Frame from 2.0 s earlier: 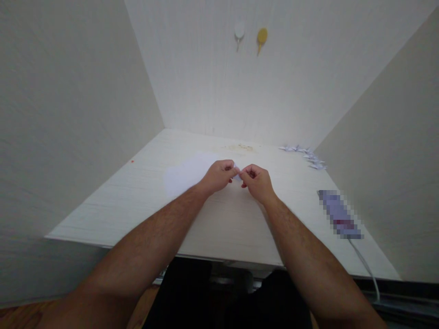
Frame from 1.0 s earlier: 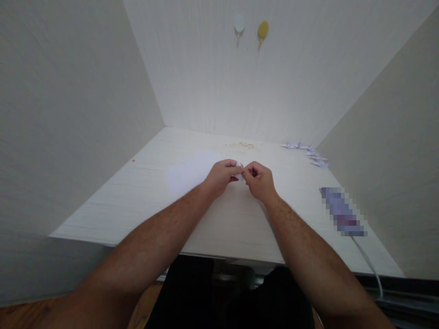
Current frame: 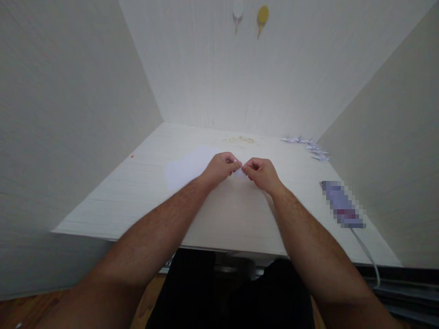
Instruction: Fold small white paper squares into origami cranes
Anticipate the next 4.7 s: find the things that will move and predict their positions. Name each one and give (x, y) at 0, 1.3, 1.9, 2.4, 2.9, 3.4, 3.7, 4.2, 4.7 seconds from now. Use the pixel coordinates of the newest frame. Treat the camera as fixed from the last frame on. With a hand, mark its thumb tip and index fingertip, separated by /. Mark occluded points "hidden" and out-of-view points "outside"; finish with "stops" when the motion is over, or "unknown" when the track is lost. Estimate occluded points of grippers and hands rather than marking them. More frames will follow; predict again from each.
right hand: (242, 167)/(245, 172) (247, 165)/(246, 164) (247, 167)/(245, 164) (244, 164)/(243, 167) (246, 162)/(247, 166) (247, 160)/(246, 161) (245, 161)/(246, 160) (246, 159)/(248, 166) (247, 165)/(247, 164)

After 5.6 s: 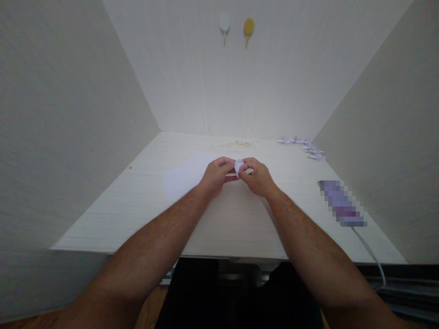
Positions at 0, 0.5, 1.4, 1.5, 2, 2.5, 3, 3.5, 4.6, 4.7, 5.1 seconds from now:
small folded white paper: (239, 166) (239, 167) (241, 172) (240, 171) (241, 173) (239, 174) (238, 178) (238, 178) (239, 167) stops
left hand: (237, 162)/(235, 164) (240, 167)/(240, 160) (237, 171)/(241, 165) (236, 171)/(240, 165) (240, 173)/(244, 168) (236, 176)/(239, 166) (240, 178)/(241, 176) (238, 174)/(243, 172) (238, 169)/(240, 161) (237, 169)/(240, 160) (233, 169)/(238, 161)
right hand: (240, 172)/(240, 174) (241, 171)/(241, 173) (249, 166)/(248, 169) (248, 165)/(248, 167) (246, 168)/(245, 169) (248, 175)/(238, 176) (237, 185)/(234, 185) (237, 184)/(234, 185) (242, 168)/(248, 164) (241, 168)/(248, 161) (241, 172)/(241, 166)

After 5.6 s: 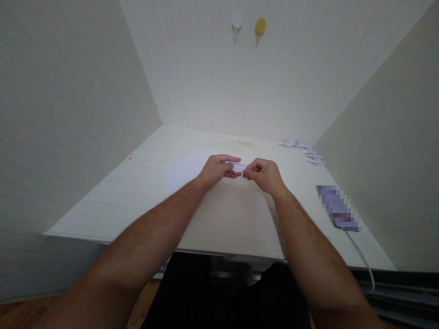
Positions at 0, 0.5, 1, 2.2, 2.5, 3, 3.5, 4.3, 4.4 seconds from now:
left hand: (235, 167)/(240, 160) (241, 168)/(241, 158) (244, 170)/(243, 160) (247, 168)/(246, 159) (246, 169)/(245, 164) (246, 167)/(241, 160) (246, 166)/(242, 170) (244, 163)/(239, 166) (244, 162)/(238, 166)
right hand: (244, 171)/(247, 173) (242, 168)/(244, 164) (243, 164)/(246, 166) (253, 163)/(252, 160) (253, 162)/(253, 161) (247, 162)/(247, 163) (244, 164)/(245, 166) (244, 162)/(246, 168) (247, 160)/(247, 169)

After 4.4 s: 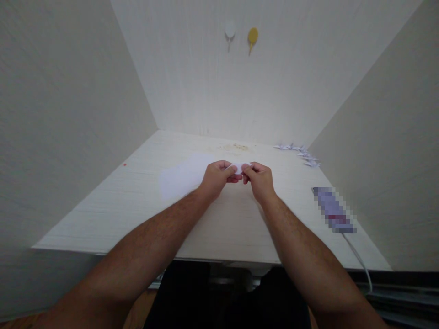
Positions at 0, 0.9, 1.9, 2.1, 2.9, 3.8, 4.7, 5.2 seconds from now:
left hand: (240, 167)/(235, 170) (238, 169)/(237, 159) (239, 173)/(238, 170) (239, 174)/(237, 171) (238, 173)/(237, 169) (238, 171)/(234, 169) (236, 171)/(233, 167) (239, 172)/(233, 165)
right hand: (243, 165)/(244, 173) (245, 166)/(251, 161) (243, 173)/(243, 172) (242, 173)/(243, 173) (239, 173)/(241, 167) (243, 174)/(240, 172) (239, 171)/(241, 173) (239, 172)/(241, 175)

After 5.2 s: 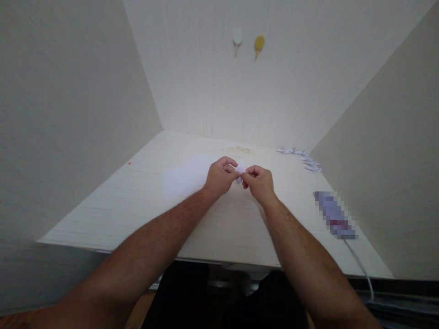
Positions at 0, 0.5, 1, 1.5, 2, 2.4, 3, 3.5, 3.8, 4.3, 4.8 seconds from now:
right hand: (241, 174)/(243, 177) (242, 174)/(244, 168) (244, 170)/(248, 170) (240, 176)/(241, 177) (244, 176)/(239, 171) (240, 178)/(240, 178) stops

